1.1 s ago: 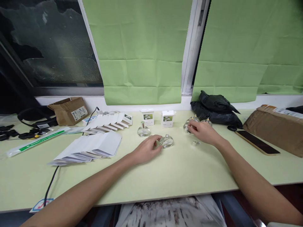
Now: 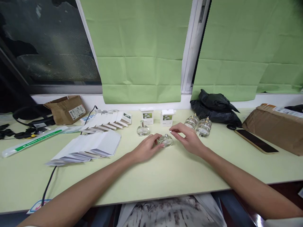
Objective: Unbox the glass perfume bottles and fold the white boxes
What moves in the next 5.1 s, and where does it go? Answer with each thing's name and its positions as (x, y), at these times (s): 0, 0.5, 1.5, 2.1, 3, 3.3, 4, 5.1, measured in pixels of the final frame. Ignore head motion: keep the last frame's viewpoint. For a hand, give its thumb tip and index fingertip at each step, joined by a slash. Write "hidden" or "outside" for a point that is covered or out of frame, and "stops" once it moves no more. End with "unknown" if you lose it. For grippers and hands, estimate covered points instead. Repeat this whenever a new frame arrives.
right hand: (175, 133)/(170, 131) (172, 136)/(166, 135) (171, 135)/(166, 137) (171, 136)/(166, 137) (183, 134)/(188, 137) (176, 137)/(176, 138) (170, 137)/(165, 133) (170, 139)/(165, 133)

